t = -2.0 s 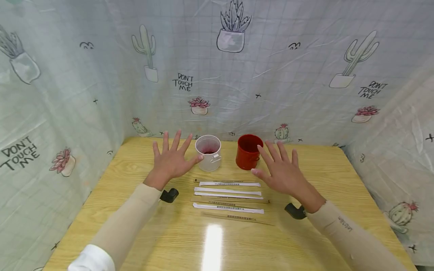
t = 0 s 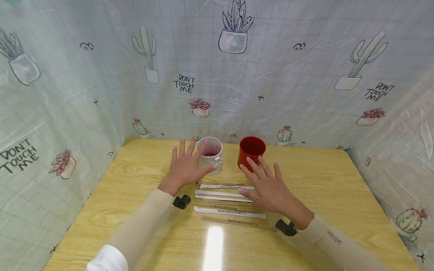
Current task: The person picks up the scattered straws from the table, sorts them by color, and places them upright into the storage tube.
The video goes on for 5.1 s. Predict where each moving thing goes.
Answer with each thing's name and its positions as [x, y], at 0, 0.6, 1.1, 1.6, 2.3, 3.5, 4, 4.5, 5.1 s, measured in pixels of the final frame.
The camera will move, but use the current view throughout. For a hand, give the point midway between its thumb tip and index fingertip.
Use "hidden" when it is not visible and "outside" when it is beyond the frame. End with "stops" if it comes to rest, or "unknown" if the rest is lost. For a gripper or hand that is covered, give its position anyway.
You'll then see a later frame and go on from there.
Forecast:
left hand: [210, 153] [207, 147] [204, 144] [205, 143] [206, 140] stops
right hand: [240, 179] [237, 184] [239, 188] [242, 188] unknown

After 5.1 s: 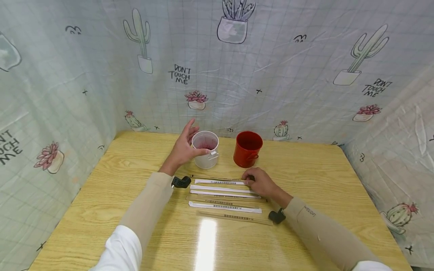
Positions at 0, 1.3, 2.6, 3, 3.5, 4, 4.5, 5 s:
brown paper-wrapped straw: [223, 179] [222, 175] [203, 126] [197, 112] [193, 116] [185, 129] [198, 132] [203, 132]
right hand: [243, 182] [247, 177] [219, 144] [213, 137] [208, 136] [202, 141] [203, 142] [216, 158]

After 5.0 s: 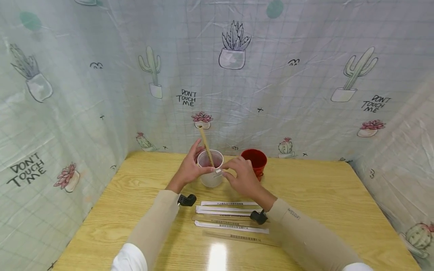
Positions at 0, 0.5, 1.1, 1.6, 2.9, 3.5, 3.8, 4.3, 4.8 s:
brown paper-wrapped straw: [231, 217] [231, 217] [231, 217] [231, 217] [230, 220] [229, 197] [223, 183] [217, 163] [211, 147]
right hand: [220, 172] [239, 187] [254, 204] [256, 216] [259, 220] [255, 202] [248, 190] [236, 173] [224, 160]

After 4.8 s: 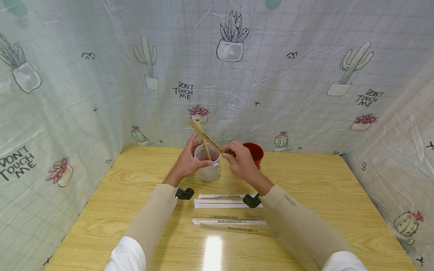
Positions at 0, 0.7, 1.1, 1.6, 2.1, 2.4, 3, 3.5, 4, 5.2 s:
brown paper-wrapped straw: [208, 141] [204, 122] [207, 130] [205, 139] stops
brown paper-wrapped straw: [226, 217] [226, 217] [226, 217] [226, 217] [226, 217] [226, 217] [226, 217] [224, 214] [222, 212] [206, 172]
right hand: [221, 154] [209, 142] [210, 148] [213, 149] [229, 174] [239, 196] [249, 217] [249, 220] [247, 215] [228, 181]

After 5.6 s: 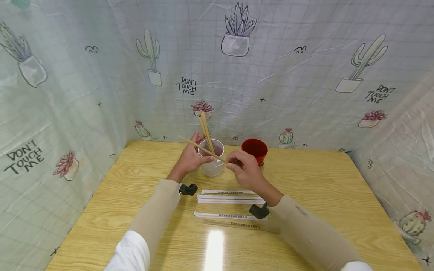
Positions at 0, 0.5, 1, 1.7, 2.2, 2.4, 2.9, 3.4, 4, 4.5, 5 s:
brown paper-wrapped straw: [209, 153] [209, 136] [206, 120] [204, 123] [202, 138] stops
brown paper-wrapped straw: [241, 225] [241, 225] [241, 225] [241, 225] [241, 225] [241, 225] [241, 225] [241, 225] [238, 228] [231, 216] [230, 199]
right hand: [225, 165] [219, 152] [214, 145] [215, 145] [220, 148] [225, 157] [242, 202] [251, 228] [251, 232] [250, 215] [245, 202]

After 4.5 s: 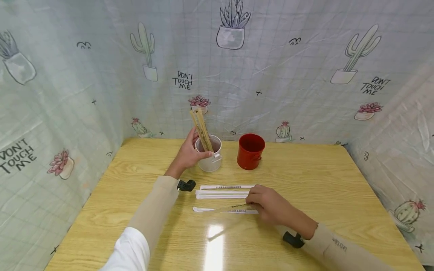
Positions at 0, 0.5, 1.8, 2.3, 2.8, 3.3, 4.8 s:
brown paper-wrapped straw: [229, 208] [227, 190] [211, 126] [208, 129] stops
left hand: [202, 138] [203, 137] [202, 138] [202, 138] [206, 137] [197, 133] [245, 138]
right hand: [248, 207] [242, 193] [212, 137] [211, 136] [226, 163] [239, 186] [256, 196]

